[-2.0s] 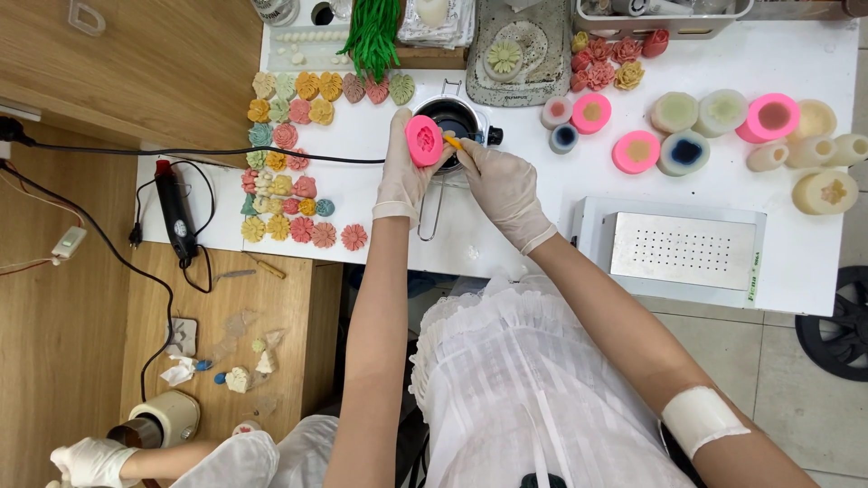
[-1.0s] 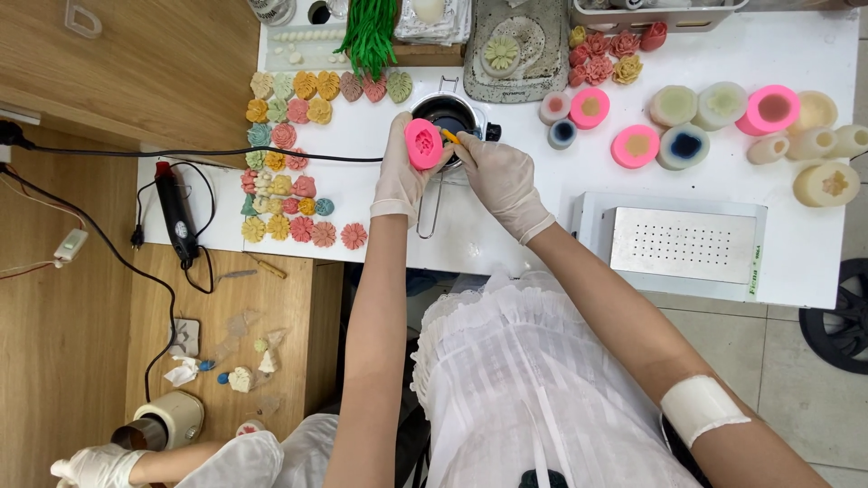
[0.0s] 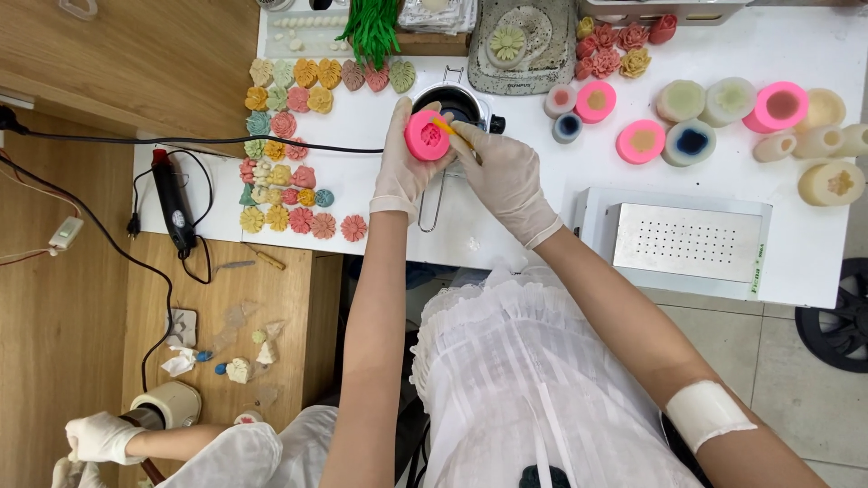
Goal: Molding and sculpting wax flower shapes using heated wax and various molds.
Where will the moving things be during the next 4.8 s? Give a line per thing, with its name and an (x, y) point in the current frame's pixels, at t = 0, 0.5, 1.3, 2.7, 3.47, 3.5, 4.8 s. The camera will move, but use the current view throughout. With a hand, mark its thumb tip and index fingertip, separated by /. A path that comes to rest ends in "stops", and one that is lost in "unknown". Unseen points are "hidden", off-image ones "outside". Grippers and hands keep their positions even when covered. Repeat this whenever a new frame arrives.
pink silicone flower mold: (427, 136) (432, 128) (432, 130) (414, 132) (436, 241) (445, 243) (468, 219)
yellow craft knife: (453, 136) (448, 134) (461, 127) (464, 139) (477, 149) (475, 147) (529, 32)
left hand: (402, 100)/(439, 106) (412, 95)/(434, 97) (418, 99)/(432, 99) (397, 104)/(428, 85) (418, 219)/(441, 219) (425, 219)/(448, 220) (443, 213)/(456, 207)
right hand: (452, 140)/(457, 124) (447, 139)/(451, 126) (459, 130)/(465, 120) (469, 142)/(472, 129) (501, 145)/(487, 154) (504, 144)/(487, 151) (534, 91)/(532, 72)

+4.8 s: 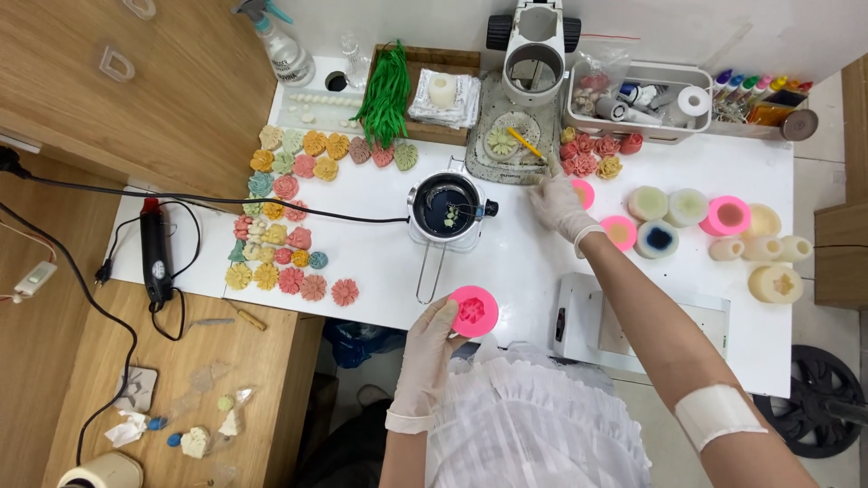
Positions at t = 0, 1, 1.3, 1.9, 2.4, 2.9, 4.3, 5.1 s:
pink silicone flower mold: (472, 310) (483, 298) (483, 307) (482, 328) (501, 343) (492, 337) (423, 327) (481, 331)
yellow craft knife: (526, 144) (556, 162) (556, 162) (556, 162) hidden hidden hidden hidden
left hand: (449, 304)/(459, 296) (464, 288)/(465, 284) (462, 295)/(469, 290) (455, 305)/(473, 304) (492, 324)/(495, 324) (480, 318)/(476, 315) (401, 341)/(404, 332) (450, 322)/(465, 312)
right hand: (528, 192)/(526, 175) (501, 287)/(498, 259) (490, 324)/(502, 298) (489, 350)/(489, 332) (509, 366)/(511, 341) (506, 363)/(505, 340) unknown

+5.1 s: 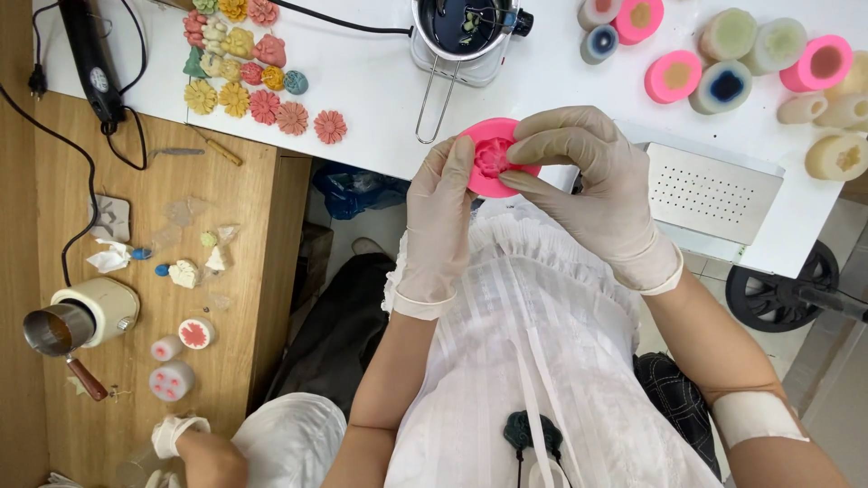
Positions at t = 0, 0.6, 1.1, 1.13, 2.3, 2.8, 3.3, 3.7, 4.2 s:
pink silicone flower mold: (496, 157) (519, 168) (529, 174) (531, 174) (502, 161) (435, 173) (427, 153) (452, 137) (465, 149)
left hand: (458, 145)/(475, 139) (493, 143)/(501, 130) (513, 141)/(523, 135) (516, 142)/(524, 136) (480, 144)/(482, 136) (424, 184)/(406, 151) (400, 143)/(407, 138) (441, 133)/(435, 118) (446, 133)/(458, 127)
right hand: (504, 175)/(519, 146) (529, 201)/(530, 154) (537, 201)/(536, 159) (538, 201)/(537, 159) (576, 94)/(572, 106) outside unknown

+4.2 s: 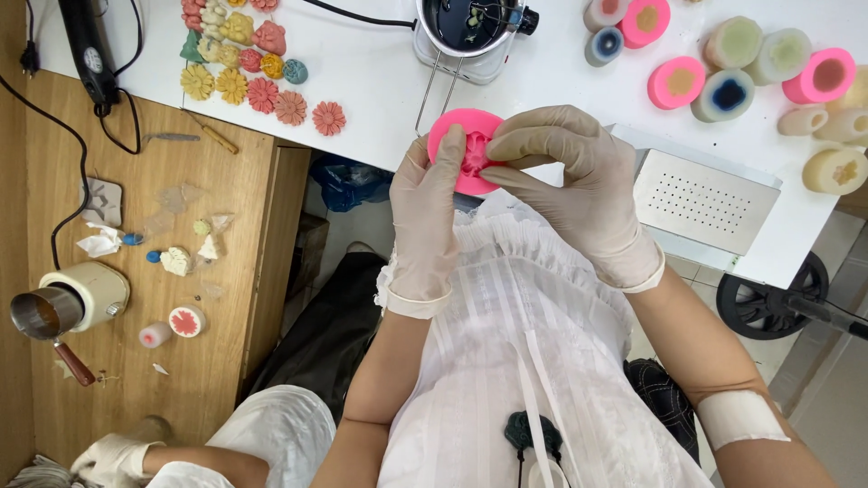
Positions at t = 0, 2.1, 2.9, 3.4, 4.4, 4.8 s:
pink silicone flower mold: (471, 150) (409, 156) (426, 162) (441, 164) (426, 173) (393, 161)
left hand: (452, 133)/(464, 127) (381, 149)/(377, 139) (396, 142)/(412, 139) (414, 139)/(427, 144) (431, 159)/(412, 148) (398, 141)/(387, 134)

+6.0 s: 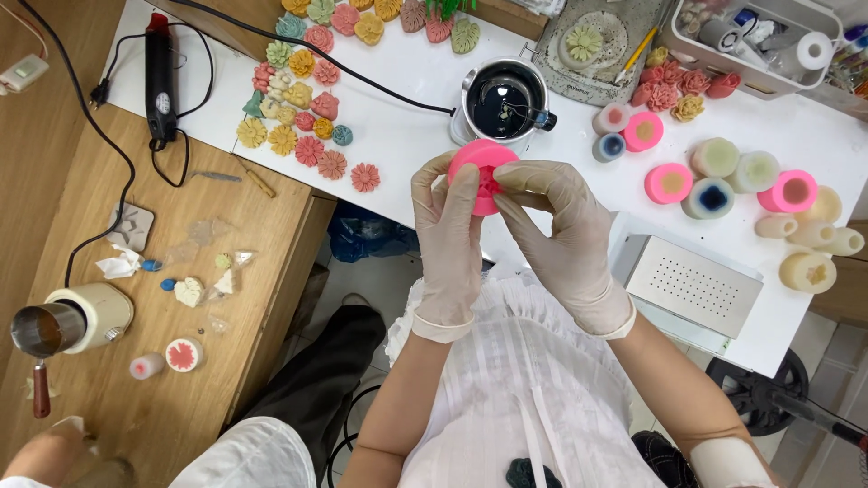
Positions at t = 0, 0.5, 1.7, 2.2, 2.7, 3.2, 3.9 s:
pink silicone flower mold: (484, 178) (503, 190) (525, 180) (522, 201) (524, 202) (522, 204) (521, 218)
left hand: (464, 177)/(453, 162) (468, 175)/(478, 175) (524, 192)/(502, 173) (520, 206)/(502, 185) (521, 205)/(502, 185) (514, 205)/(498, 187) (522, 210)/(505, 197)
right hand: (500, 203)/(508, 176) (517, 211)/(528, 181) (546, 208)/(544, 190) (529, 247)/(534, 217) (525, 247)/(542, 222) (525, 249)/(530, 217) (526, 257)/(524, 226)

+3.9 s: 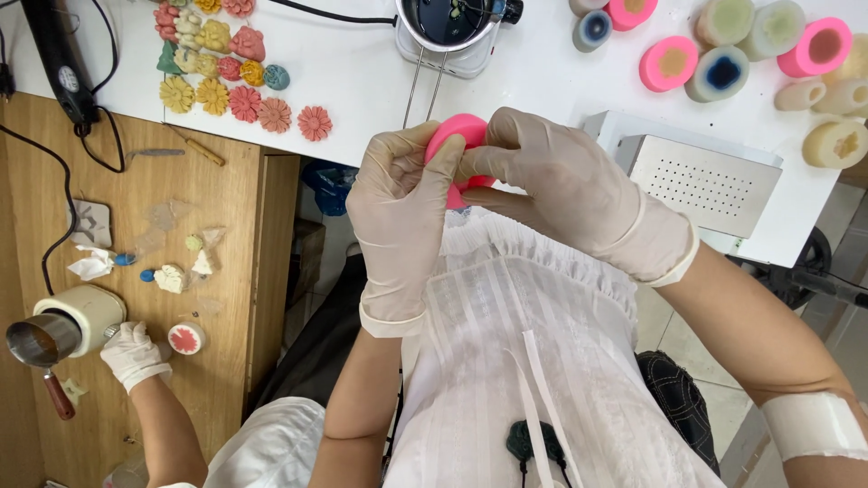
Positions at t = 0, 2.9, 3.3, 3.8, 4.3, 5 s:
pink silicone flower mold: (458, 157) (344, 176) (398, 146) (514, 140) (569, 172) (536, 117)
left hand: (457, 148)/(438, 133) (330, 193)/(318, 173) (389, 175)/(368, 158) (479, 132)/(492, 125) (522, 137)/(557, 131) (483, 113)/(501, 101)
right hand: (471, 203)/(461, 167) (466, 8)/outside (444, 134)/(429, 86) (539, 132)/(527, 115) (644, 154)/(573, 151) (551, 141)/(559, 116)

